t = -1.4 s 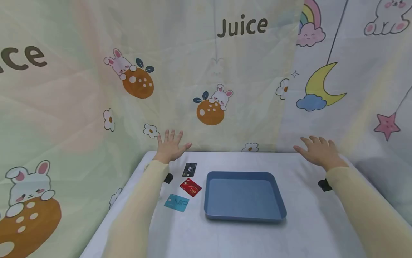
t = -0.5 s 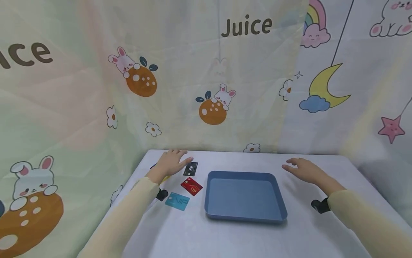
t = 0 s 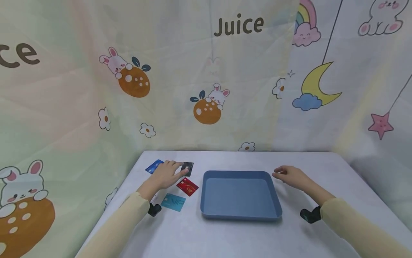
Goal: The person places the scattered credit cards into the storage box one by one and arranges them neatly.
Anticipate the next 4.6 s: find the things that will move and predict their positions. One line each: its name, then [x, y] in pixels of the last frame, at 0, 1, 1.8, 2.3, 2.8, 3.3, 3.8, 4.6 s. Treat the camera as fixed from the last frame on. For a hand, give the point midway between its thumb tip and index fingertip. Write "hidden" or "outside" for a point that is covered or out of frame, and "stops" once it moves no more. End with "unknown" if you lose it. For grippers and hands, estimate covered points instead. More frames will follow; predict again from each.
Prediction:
teal VIP card: [173, 202] [173, 202] [174, 202] [175, 204] [173, 203] [174, 201] [179, 196] [189, 190]
left hand: [185, 168] [179, 191] [173, 204] [173, 205] [171, 207] [173, 205] [179, 199] [188, 194]
right hand: [277, 174] [276, 186] stops

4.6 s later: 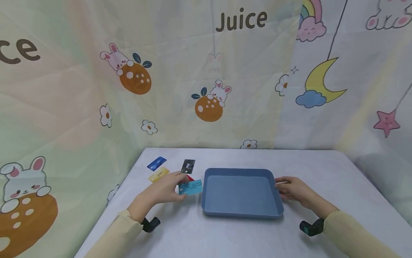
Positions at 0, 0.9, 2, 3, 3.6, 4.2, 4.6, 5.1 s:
teal VIP card: [191, 188] [211, 190] [234, 202] [251, 204] [260, 204] [263, 206] stops
left hand: [189, 191] [209, 193] [232, 203] [251, 206] [258, 206] [261, 208] stops

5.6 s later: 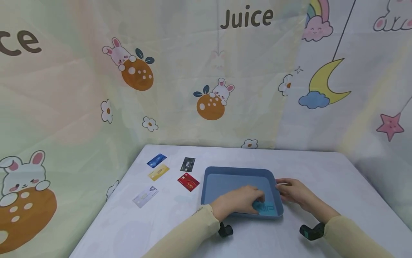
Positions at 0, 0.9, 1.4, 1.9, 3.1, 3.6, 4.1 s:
left hand: [264, 210] [259, 201] [248, 193] [235, 185] [216, 176] [206, 174] [199, 175]

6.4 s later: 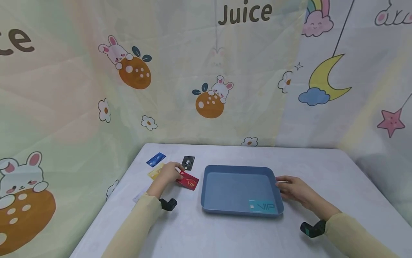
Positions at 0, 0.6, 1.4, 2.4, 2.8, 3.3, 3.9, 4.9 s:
red VIP card: [187, 180] [188, 170] [197, 166] [205, 167] [207, 168] [212, 169] [217, 172] [223, 177]
left hand: [184, 175] [182, 165] [190, 162] [198, 163] [200, 164] [205, 165] [209, 168] [217, 172]

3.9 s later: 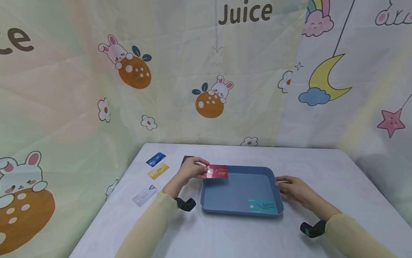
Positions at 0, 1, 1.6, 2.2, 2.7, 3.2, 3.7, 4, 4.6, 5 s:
red VIP card: [217, 172] [223, 177] [229, 178] [232, 180] [236, 183] [240, 186] [244, 188] [246, 189] [250, 189] [252, 190]
left hand: [209, 168] [216, 172] [222, 173] [226, 175] [230, 178] [234, 180] [239, 182] [241, 182] [244, 180] [245, 181]

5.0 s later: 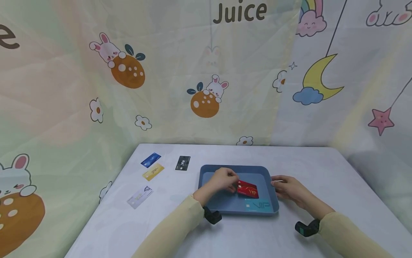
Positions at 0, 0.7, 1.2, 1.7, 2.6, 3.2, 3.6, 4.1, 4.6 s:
red VIP card: [248, 189] [253, 191] [257, 191] stops
left hand: [241, 180] [245, 182] [248, 183] [247, 182] [246, 183] [240, 178] [234, 175] [226, 175] [219, 175]

